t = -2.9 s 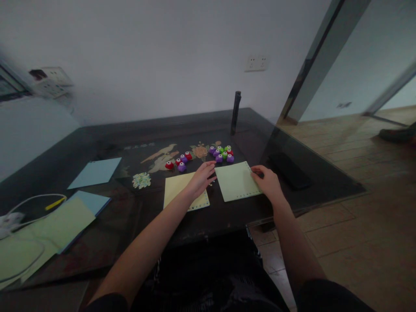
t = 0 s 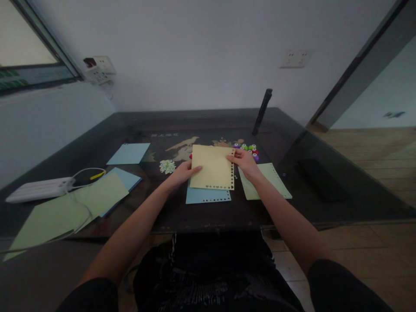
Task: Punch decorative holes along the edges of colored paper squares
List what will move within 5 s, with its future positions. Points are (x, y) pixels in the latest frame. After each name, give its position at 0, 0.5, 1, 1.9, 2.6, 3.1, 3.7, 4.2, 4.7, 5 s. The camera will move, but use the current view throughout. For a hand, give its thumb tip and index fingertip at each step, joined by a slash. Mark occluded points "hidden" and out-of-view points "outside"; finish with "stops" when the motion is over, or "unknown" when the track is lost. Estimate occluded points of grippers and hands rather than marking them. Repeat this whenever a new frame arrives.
yellow paper square with punched edges: (213, 167) (211, 159) (209, 156) (207, 157) (193, 143) (174, 138) (174, 137) (177, 139) stops
right hand: (225, 157)/(225, 153) (225, 158)/(224, 155) (223, 161)/(224, 159) (225, 156)/(226, 159) (227, 153)/(226, 156) (215, 160)/(214, 162) (209, 152)/(210, 155) (202, 161)/(208, 159) stops

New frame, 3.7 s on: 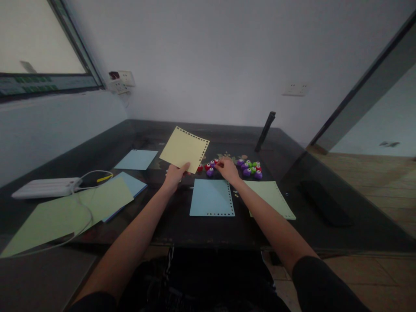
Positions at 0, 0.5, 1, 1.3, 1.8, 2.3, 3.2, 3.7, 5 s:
yellow paper square with punched edges: (185, 149) (188, 151) (188, 151) (189, 151) (190, 152) (191, 152) (193, 153) (222, 158) (224, 161)
purple craft punch: (213, 164) (213, 164) (213, 164) (213, 164) (213, 164) (213, 164) (221, 158) (241, 179) (241, 183)
left hand: (191, 164)/(189, 164) (192, 165)/(192, 166) (193, 166)/(192, 168) (194, 167)/(193, 168) (194, 167)/(193, 168) (194, 167)/(193, 168) (197, 169)/(195, 170) (226, 176)/(226, 175) (225, 182)/(223, 183)
right hand: (215, 165)/(215, 168) (207, 173)/(213, 172) (209, 175)/(212, 171) (207, 176)/(212, 171) (219, 165)/(219, 161) (216, 162)/(215, 160) (218, 162)/(219, 157) (244, 178)/(241, 174) (242, 184)/(241, 178)

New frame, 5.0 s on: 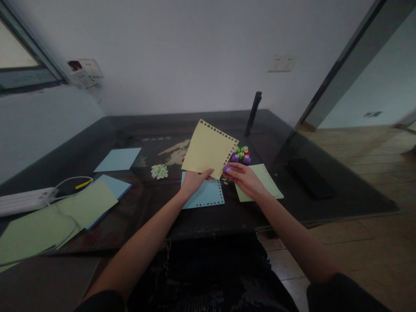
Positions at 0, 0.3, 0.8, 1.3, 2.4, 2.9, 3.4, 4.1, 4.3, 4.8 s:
yellow paper square with punched edges: (209, 150) (209, 150) (209, 150) (214, 151) (214, 154) stops
left hand: (212, 171)/(210, 173) (213, 171)/(211, 173) (213, 171)/(212, 174) (214, 173)/(212, 177) (217, 175)/(217, 175) (217, 175)/(217, 172) (217, 175)/(217, 170) (217, 176)/(217, 171) (217, 175)/(218, 172) (217, 176)/(219, 174)

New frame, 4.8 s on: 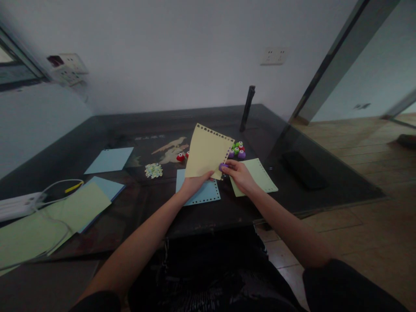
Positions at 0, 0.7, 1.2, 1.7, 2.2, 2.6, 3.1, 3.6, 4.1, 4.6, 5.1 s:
yellow paper square with punched edges: (208, 153) (209, 152) (205, 149) (199, 147) (200, 147) (200, 146) (201, 147) (204, 148) (207, 150) (211, 151) (214, 153)
purple craft punch: (222, 167) (223, 166) (223, 166) (227, 162) (226, 165) (224, 169) (227, 166) (228, 165) (241, 154) (250, 147) (249, 149)
left hand: (212, 172)/(214, 171) (211, 171)/(213, 179) (209, 168)/(211, 177) (206, 166)/(208, 175) (207, 165)/(208, 174) (207, 165)/(208, 174) (207, 166)/(208, 174) (206, 168)/(207, 176) (205, 169)/(206, 174) (205, 167)/(206, 166) (207, 167)/(208, 166)
right hand: (220, 168)/(221, 164) (220, 167)/(220, 163) (223, 164)/(222, 162) (229, 158)/(226, 162) (224, 164)/(224, 164) (220, 171)/(221, 169) (224, 165)/(225, 164) (224, 168)/(223, 163) (236, 157)/(238, 150) (247, 146)/(250, 145) (245, 150)/(248, 148)

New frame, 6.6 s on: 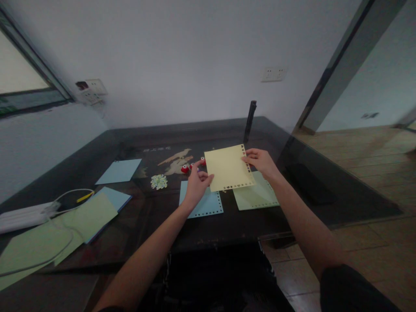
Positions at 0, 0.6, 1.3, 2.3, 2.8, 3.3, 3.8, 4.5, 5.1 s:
yellow paper square with punched edges: (229, 168) (259, 185) (259, 190) (261, 190) (259, 190) (253, 191) stops
left hand: (213, 175)/(205, 164) (237, 189)/(240, 188) (238, 195)/(238, 188) (231, 175)/(232, 169) (232, 175)/(233, 169) (231, 172)/(230, 159) (187, 179)/(189, 179) (192, 192)/(189, 179) (192, 192)/(189, 180)
right hand: (241, 158)/(243, 156) (265, 174)/(264, 168) (265, 180)/(263, 174) (266, 176)/(264, 173) (266, 176)/(264, 173) (267, 174)/(264, 172) (223, 176)/(218, 171) (209, 189)/(209, 177) (212, 177)/(210, 177)

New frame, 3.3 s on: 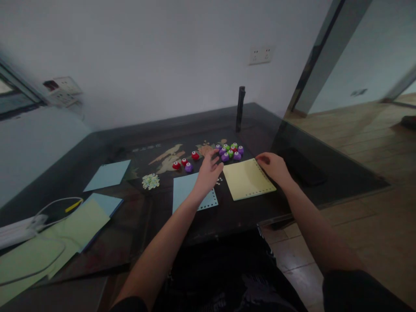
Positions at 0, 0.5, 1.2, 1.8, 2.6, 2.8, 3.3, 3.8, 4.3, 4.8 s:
blue paper square with punched edges: (194, 192) (194, 192) (194, 192) (191, 191) (190, 191) (189, 188) (189, 165) (188, 158) (192, 159) (215, 136)
left hand: (221, 163)/(220, 150) (178, 175)/(181, 175) (185, 188)/(181, 175) (185, 188)/(181, 175) (181, 178)/(180, 175) (180, 174)/(177, 172) (177, 169)/(179, 167) (180, 170)/(182, 170) (179, 168)/(181, 172) (182, 170)/(182, 169)
right hand: (259, 161)/(256, 160) (214, 168)/(209, 164) (202, 182)/(201, 170) (204, 170)/(202, 170) (204, 170)/(204, 170) (202, 169)/(201, 165) (204, 167)/(204, 165) (204, 167)/(204, 165) (205, 169)/(205, 166) (218, 151)/(221, 148)

